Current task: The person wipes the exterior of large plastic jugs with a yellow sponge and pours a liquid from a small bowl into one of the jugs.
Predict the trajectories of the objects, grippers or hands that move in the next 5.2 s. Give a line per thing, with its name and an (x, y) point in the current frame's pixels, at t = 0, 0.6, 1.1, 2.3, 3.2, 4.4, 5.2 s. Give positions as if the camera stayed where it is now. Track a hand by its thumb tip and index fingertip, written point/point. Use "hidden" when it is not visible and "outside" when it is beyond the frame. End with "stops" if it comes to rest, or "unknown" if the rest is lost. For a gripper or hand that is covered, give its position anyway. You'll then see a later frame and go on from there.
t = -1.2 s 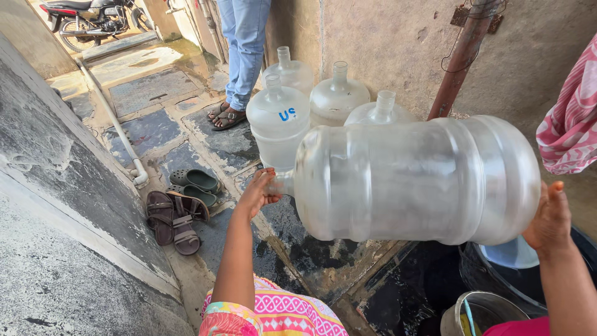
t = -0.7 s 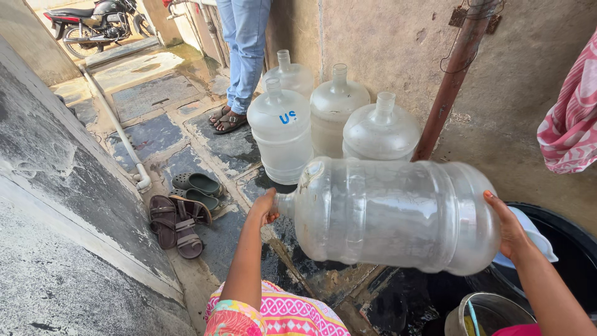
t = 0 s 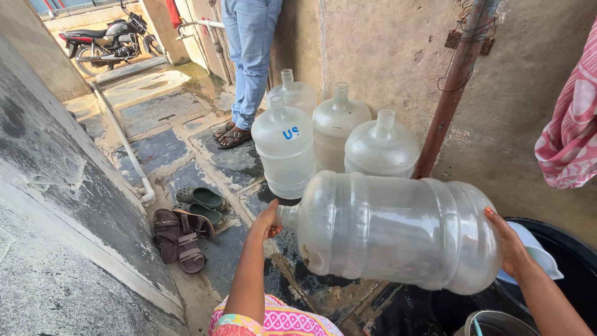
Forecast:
large clear plastic water jug: (396, 231) (400, 213) (402, 208) (406, 197) (409, 213) (405, 221) (397, 221)
left hand: (276, 197)/(283, 221) (273, 191)/(282, 213) (272, 191)/(280, 202) (278, 189)/(284, 202) (282, 198)/(288, 217) (280, 204)/(284, 217) (277, 202)/(279, 214)
right hand: (489, 210)/(476, 216) (509, 205)/(491, 202) (530, 202)/(494, 197) (490, 214)/(501, 198) (500, 213)/(498, 203) (496, 210)/(493, 207) (493, 210)/(483, 211)

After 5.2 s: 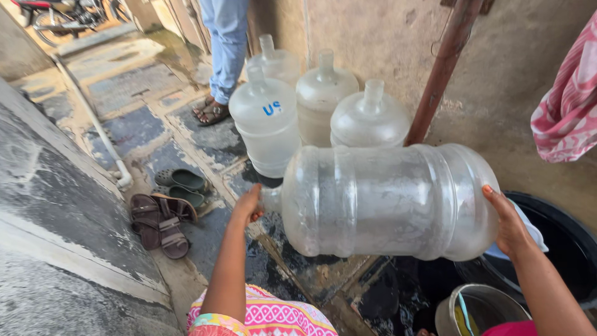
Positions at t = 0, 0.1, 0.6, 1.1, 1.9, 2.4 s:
large clear plastic water jug: (387, 202) (387, 201) (392, 199) (388, 198) (389, 214) (389, 216)
left hand: (258, 184)/(262, 197) (257, 182)/(261, 196) (257, 175)/(262, 189) (258, 179)/(265, 201) (262, 189)/(266, 207) (263, 191)/(264, 210)
right hand: (489, 189)/(476, 188) (489, 186)/(476, 187) (516, 184)/(486, 181) (494, 191)/(479, 185) (491, 193)/(479, 195) (481, 192)/(473, 198)

